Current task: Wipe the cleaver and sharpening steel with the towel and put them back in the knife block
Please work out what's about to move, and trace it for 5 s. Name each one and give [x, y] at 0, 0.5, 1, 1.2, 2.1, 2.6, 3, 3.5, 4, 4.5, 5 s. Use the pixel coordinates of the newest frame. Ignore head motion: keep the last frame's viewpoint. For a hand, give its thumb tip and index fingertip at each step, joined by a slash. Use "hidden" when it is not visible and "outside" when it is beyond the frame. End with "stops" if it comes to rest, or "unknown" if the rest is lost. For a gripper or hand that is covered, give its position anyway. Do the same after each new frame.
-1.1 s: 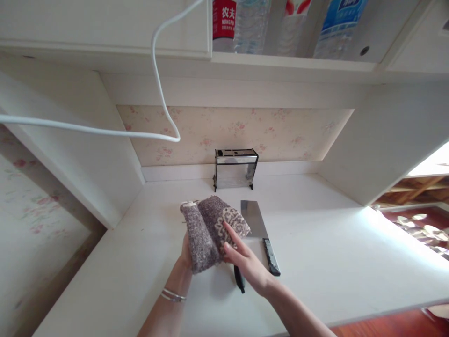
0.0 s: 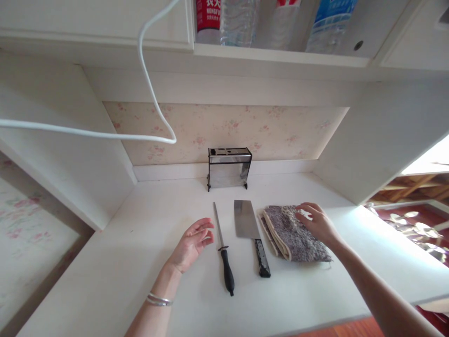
gray patterned towel: [293, 233] [289, 224] stops
cleaver with dark handle: [250, 229] [250, 229] [250, 224] [250, 214] [270, 130] [259, 132] [260, 133] [247, 142] [246, 147] [245, 152] [245, 152]
left hand: [206, 231]/[209, 220] [203, 225]/[204, 220] [201, 224]/[205, 222] [201, 223]/[204, 222] [202, 224]/[206, 222] [200, 221]/[204, 218] [200, 220]/[204, 217] [200, 220]/[205, 218] [199, 219]/[203, 217] [211, 226]/[214, 227] [223, 254]/[228, 255]
right hand: [295, 214]/[292, 210] [273, 256]/[257, 248] [265, 250]/[257, 248] [263, 229]/[258, 224] [295, 119]/[294, 122] [279, 118]/[279, 120] [278, 116]/[278, 119] [254, 127]/[257, 130] unknown

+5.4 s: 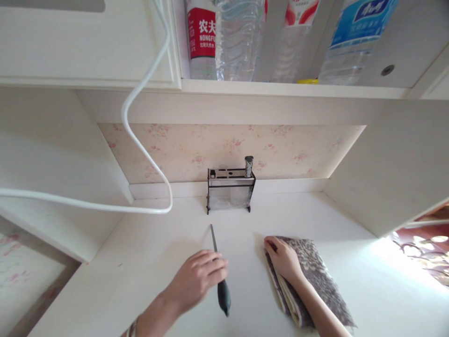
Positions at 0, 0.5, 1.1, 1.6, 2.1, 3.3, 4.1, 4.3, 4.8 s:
black-handled sharpening steel: [218, 264] [199, 173] [212, 152] [228, 139] [230, 167] [279, 175] stops
metal knife block with black frame: [230, 190] [230, 190] [230, 190] [230, 190] [230, 190] [230, 191] [265, 191] [274, 191] [269, 194]
left hand: [219, 275]/[229, 276] [199, 173]/[192, 168] [215, 147]/[211, 143] [235, 136]/[232, 135] [236, 167]/[232, 168] [209, 191]/[214, 189] unknown
right hand: [267, 243]/[265, 242] [261, 254]/[257, 253] [256, 261]/[251, 263] [256, 261]/[251, 262] [256, 261]/[251, 262] [255, 262]/[251, 263] [255, 262]/[251, 263] [260, 261]/[256, 261] [255, 254]/[253, 254]

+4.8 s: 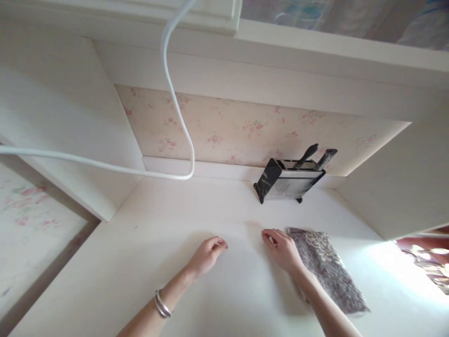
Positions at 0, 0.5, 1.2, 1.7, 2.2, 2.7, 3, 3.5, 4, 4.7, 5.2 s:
left hand: [228, 243]/[228, 249] [220, 239]/[220, 254] stops
right hand: [264, 236]/[261, 236] [221, 243]/[214, 243] [221, 244]/[214, 242] [221, 244]/[215, 244] [221, 247]/[215, 243] stops

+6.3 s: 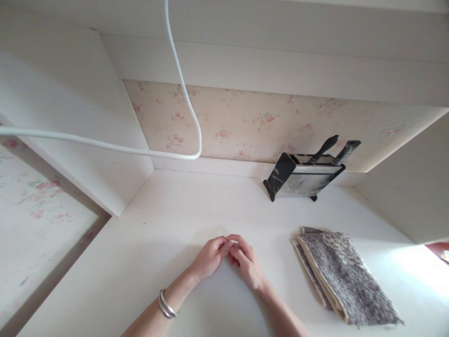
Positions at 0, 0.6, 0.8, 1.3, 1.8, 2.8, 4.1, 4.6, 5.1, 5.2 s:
metal knife block with black frame: [304, 177] [304, 177] [304, 177] [304, 177] [304, 177] [304, 177] [301, 174] [287, 175] [234, 176] [222, 177]
left hand: [234, 241]/[234, 255] [233, 241]/[233, 254] [233, 242]/[234, 254] [233, 241]/[234, 253] [233, 240]/[234, 253] [229, 238]/[229, 247] [228, 236]/[227, 245] [230, 238]/[229, 246] [216, 190]/[218, 195] [212, 171]/[213, 174]
right hand: [232, 247]/[225, 241] [230, 246]/[225, 241] [230, 246]/[225, 241] [230, 246]/[225, 241] [229, 246]/[225, 241] [272, 190]/[275, 177] [346, 163]/[339, 166] [324, 168]/[321, 170] [259, 166]/[256, 172] [251, 166]/[248, 172]

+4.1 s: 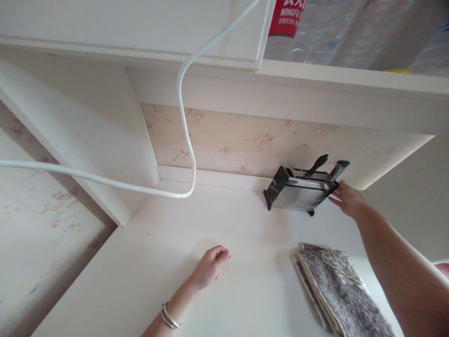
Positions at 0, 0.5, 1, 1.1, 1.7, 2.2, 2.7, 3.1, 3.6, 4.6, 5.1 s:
cleaver with dark handle: [332, 178] [332, 178] [332, 178] [332, 178] [332, 178] [332, 178] [214, 177] [207, 168] [199, 155] [160, 278] [164, 270]
black-handled sharpening steel: [308, 174] [308, 174] [308, 174] [308, 174] [198, 165] [190, 135] [181, 125] [92, 157] [41, 277] [112, 309] [121, 288]
metal knife block with black frame: [300, 191] [286, 192] [236, 192] [225, 192] [200, 191] stops
left hand: [230, 251]/[229, 260] [232, 252]/[231, 261] [221, 207]/[221, 211] [217, 190]/[218, 191] [203, 151]/[200, 148] [191, 114]/[188, 110] [179, 94]/[172, 93] [67, 151]/[47, 137] [45, 304]/[22, 294] outside [114, 322]/[111, 312]
right hand: [341, 183]/[335, 185] [321, 187]/[318, 188] [260, 183]/[256, 189] [252, 183]/[249, 188] [222, 184]/[222, 182] [219, 182]/[224, 176] [211, 172]/[214, 172] [209, 154]/[211, 154] [207, 128]/[209, 124] outside/[143, 335] [146, 336]/[143, 335]

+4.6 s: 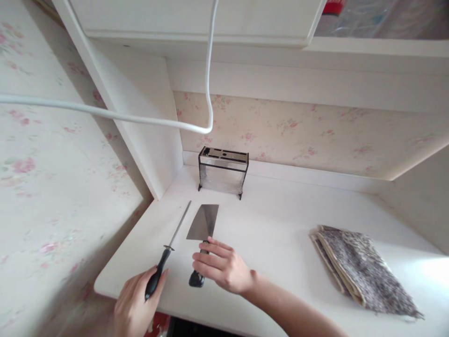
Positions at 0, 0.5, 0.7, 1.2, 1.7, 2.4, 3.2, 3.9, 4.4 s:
gray patterned towel: [361, 270] [361, 270] [361, 270] [361, 270] [361, 270] [361, 270] [302, 267] [234, 263] [234, 258]
black-handled sharpening steel: [169, 247] [171, 237] [172, 236] [172, 234] [170, 234] stops
metal knife block with black frame: [223, 172] [223, 172] [223, 172] [223, 170] [217, 159] stops
left hand: [163, 274]/[158, 270] [166, 262]/[162, 254] [166, 262]/[162, 254] [166, 258]/[163, 248] unknown
right hand: [204, 269]/[195, 266] [193, 272]/[189, 273] [196, 266]/[192, 264] [235, 172]/[249, 159] [227, 160]/[238, 150] [245, 186]/[248, 179] [294, 263]/[291, 250] [247, 255]/[243, 246] [271, 283]/[275, 299]

